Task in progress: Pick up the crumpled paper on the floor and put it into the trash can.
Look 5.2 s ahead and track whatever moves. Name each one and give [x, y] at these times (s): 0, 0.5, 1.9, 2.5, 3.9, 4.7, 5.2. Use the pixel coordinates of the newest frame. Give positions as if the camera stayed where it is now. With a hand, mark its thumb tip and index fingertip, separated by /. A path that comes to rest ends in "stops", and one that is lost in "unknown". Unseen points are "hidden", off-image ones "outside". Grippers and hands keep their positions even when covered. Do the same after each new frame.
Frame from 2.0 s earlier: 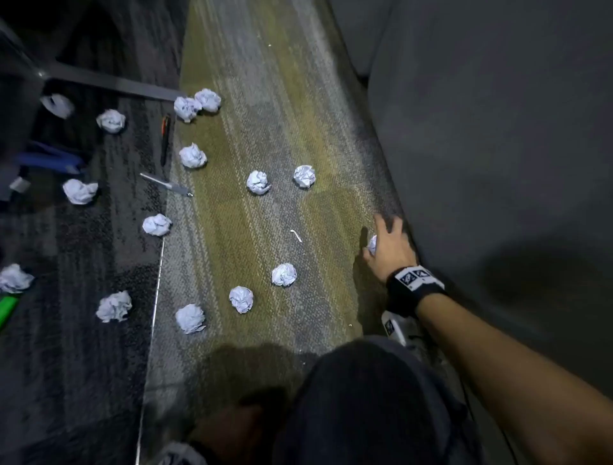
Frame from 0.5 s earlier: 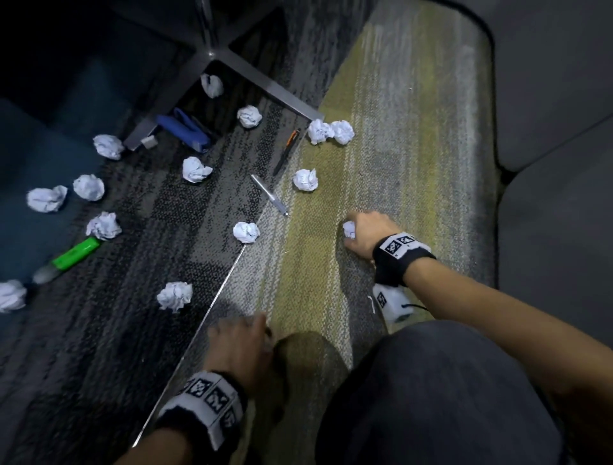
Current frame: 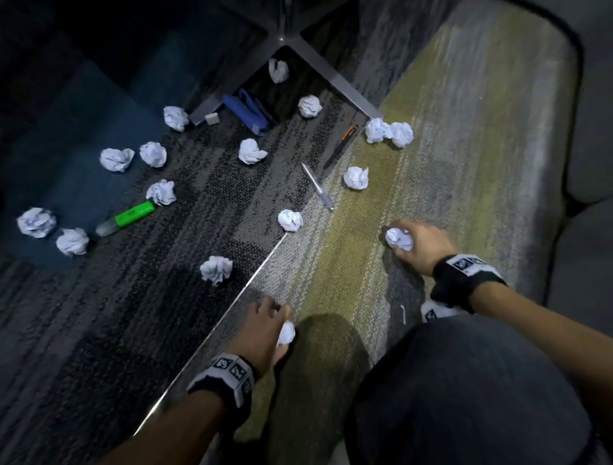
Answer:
crumpled paper ball: [398, 239] [377, 202] hidden hidden hidden hidden hidden
crumpled paper ball: [285, 333] [238, 290] hidden hidden hidden hidden hidden
crumpled paper ball: [216, 269] [217, 265] outside outside hidden hidden hidden
crumpled paper ball: [356, 177] [356, 177] [72, 129] outside hidden hidden hidden
crumpled paper ball: [376, 130] [376, 130] [376, 130] [376, 130] [376, 130] [376, 130] [359, 137]
left hand: [285, 349]/[285, 318] [247, 303]/[231, 282] outside outside [128, 135]/[128, 147] [278, 242]/[272, 246] [255, 167]/[246, 152]
right hand: [396, 251]/[393, 232] [373, 216]/[373, 195] [58, 165]/[37, 117] outside [368, 214]/[368, 221] [395, 145]/[393, 137] [357, 144]/[362, 127]

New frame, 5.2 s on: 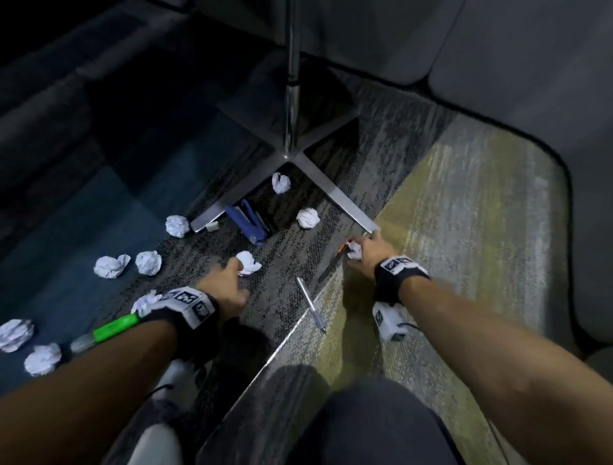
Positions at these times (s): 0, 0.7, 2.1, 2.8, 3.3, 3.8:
crumpled paper ball: [281, 182] [281, 182] [286, 202] [256, 214] outside outside
crumpled paper ball: [247, 263] [233, 288] [95, 262] hidden hidden hidden
crumpled paper ball: [146, 304] [146, 304] [146, 304] [162, 285] hidden hidden
crumpled paper ball: [148, 263] [148, 263] [148, 263] [143, 259] outside hidden
left hand: [245, 292]/[239, 272] [235, 290]/[227, 271] [105, 276]/[104, 262] [161, 296]/[168, 275] outside outside
right hand: [352, 260]/[358, 241] [304, 233]/[307, 218] [275, 219]/[281, 209] [248, 233]/[240, 217] outside outside

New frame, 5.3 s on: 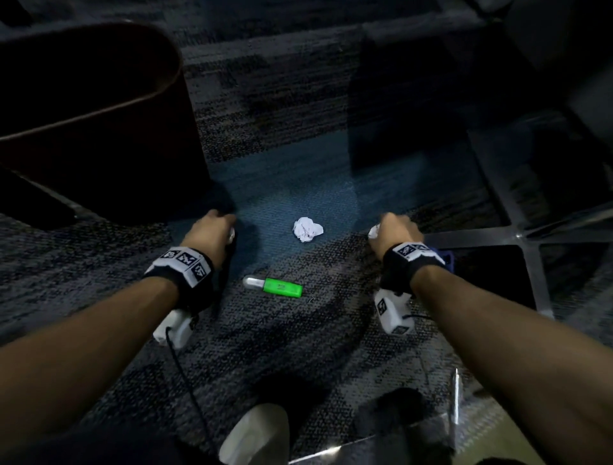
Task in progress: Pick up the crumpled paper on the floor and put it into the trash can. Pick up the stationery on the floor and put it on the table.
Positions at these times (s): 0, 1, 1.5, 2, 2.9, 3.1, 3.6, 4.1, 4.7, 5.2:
crumpled paper ball: [374, 232] [348, 228] [147, 11] hidden hidden hidden hidden hidden hidden hidden
crumpled paper ball: [307, 229] [324, 215] [107, 23] hidden hidden hidden hidden hidden hidden hidden
crumpled paper ball: hidden [238, 200] outside hidden hidden hidden hidden hidden hidden hidden
crumpled paper ball: [231, 234] [263, 214] [26, 59] hidden hidden hidden hidden hidden hidden hidden
green highlighter: [275, 287] [275, 287] [275, 287] [275, 287] [297, 288] [362, 283] [420, 266] [419, 275] [445, 304] [433, 303]
blue stapler: [447, 260] [447, 260] [447, 260] [447, 260] [447, 260] [447, 260] [447, 260] [447, 260] [429, 288] [413, 301]
silver pen: [456, 403] [456, 403] [456, 403] [456, 403] [456, 403] [459, 395] [520, 361] [511, 387] [525, 413] [533, 417]
black and orange pen: [522, 388] [522, 388] [522, 388] [522, 388] [522, 388] [522, 388] hidden hidden [515, 408] [522, 414]
left hand: [227, 240]/[231, 235] [273, 217]/[263, 206] [33, 27]/[48, 50] outside [293, 302]/[291, 280] [363, 298]/[357, 286] [410, 263]/[417, 251] [409, 262]/[418, 248] [439, 307]/[445, 290] [429, 315]/[432, 296]
right hand: [376, 234]/[382, 232] [322, 214]/[322, 205] [68, 8]/[89, 4] outside/[85, 24] [473, 406]/[483, 420] [443, 401]/[463, 405] [506, 375]/[510, 370] [521, 404]/[517, 381] [518, 422]/[520, 420] [523, 424]/[532, 430]

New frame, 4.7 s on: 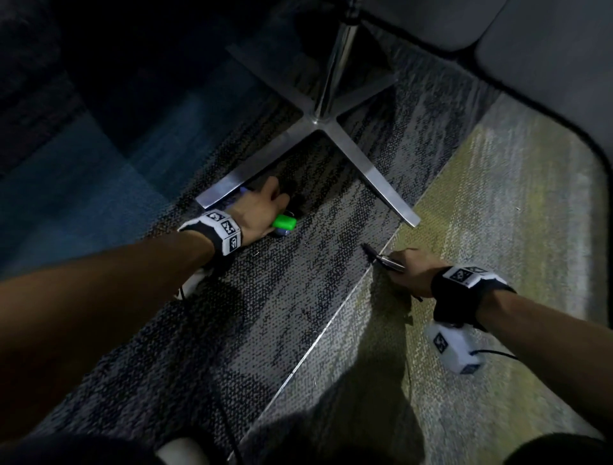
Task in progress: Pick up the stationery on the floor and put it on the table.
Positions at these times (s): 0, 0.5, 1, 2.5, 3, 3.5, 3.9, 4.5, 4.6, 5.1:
green highlighter: [282, 222] [270, 228] [257, 215] [229, 250] [201, 259] hidden hidden hidden hidden hidden
blue stapler: [269, 217] [262, 238] [244, 253] [243, 243] [249, 289] hidden hidden hidden hidden hidden
silver pen: [391, 263] [392, 262] [398, 263] [393, 249] [535, 346] hidden hidden hidden hidden hidden
black and orange pen: [385, 264] [386, 265] [392, 268] [384, 253] [515, 342] hidden hidden hidden hidden hidden
left hand: [279, 229]/[276, 210] [274, 241]/[269, 223] [252, 230]/[262, 212] [256, 227]/[259, 251] [286, 276]/[274, 310] unknown
right hand: [388, 274]/[392, 271] [389, 273]/[396, 273] [397, 274]/[403, 275] [368, 246]/[383, 272] [491, 317]/[517, 372] unknown

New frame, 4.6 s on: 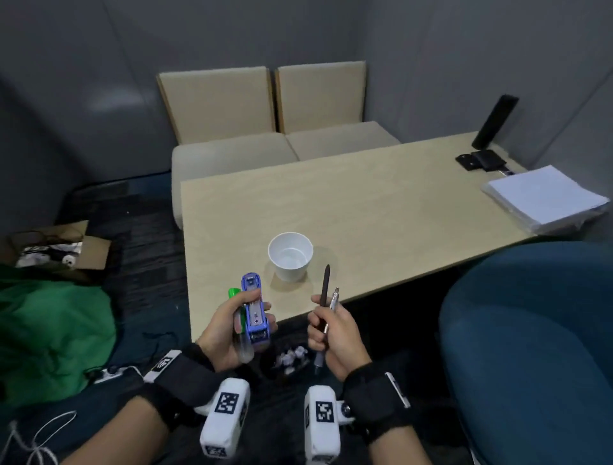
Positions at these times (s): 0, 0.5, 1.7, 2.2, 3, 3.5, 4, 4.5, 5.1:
green highlighter: [238, 313] [249, 258] [274, 220] [249, 226] [245, 230] [271, 226] [270, 222] [268, 218] [270, 238]
blue stapler: [255, 309] [260, 253] [282, 220] [258, 224] [254, 227] [277, 228] [292, 222] [289, 227] [279, 234]
silver pen: [329, 322] [308, 294] [321, 271] [301, 233] [287, 252] [286, 249] [286, 245] stops
black and orange pen: [324, 297] [306, 278] [323, 257] [301, 220] [289, 250] [287, 243] stops
left hand: [263, 294]/[270, 308] [264, 241]/[270, 256] [289, 215]/[289, 224] [263, 215]/[268, 228] [259, 219]/[263, 228] [285, 224]/[287, 238] [296, 208]/[294, 240] [272, 218]/[271, 220] [266, 237]/[267, 233]
right hand: [317, 311]/[313, 300] [303, 285]/[296, 281] [318, 262]/[314, 262] [301, 229]/[294, 228] [301, 237]/[298, 235] [295, 225]/[294, 228] [289, 227]/[296, 218] [298, 224]/[300, 228] [310, 209]/[318, 207]

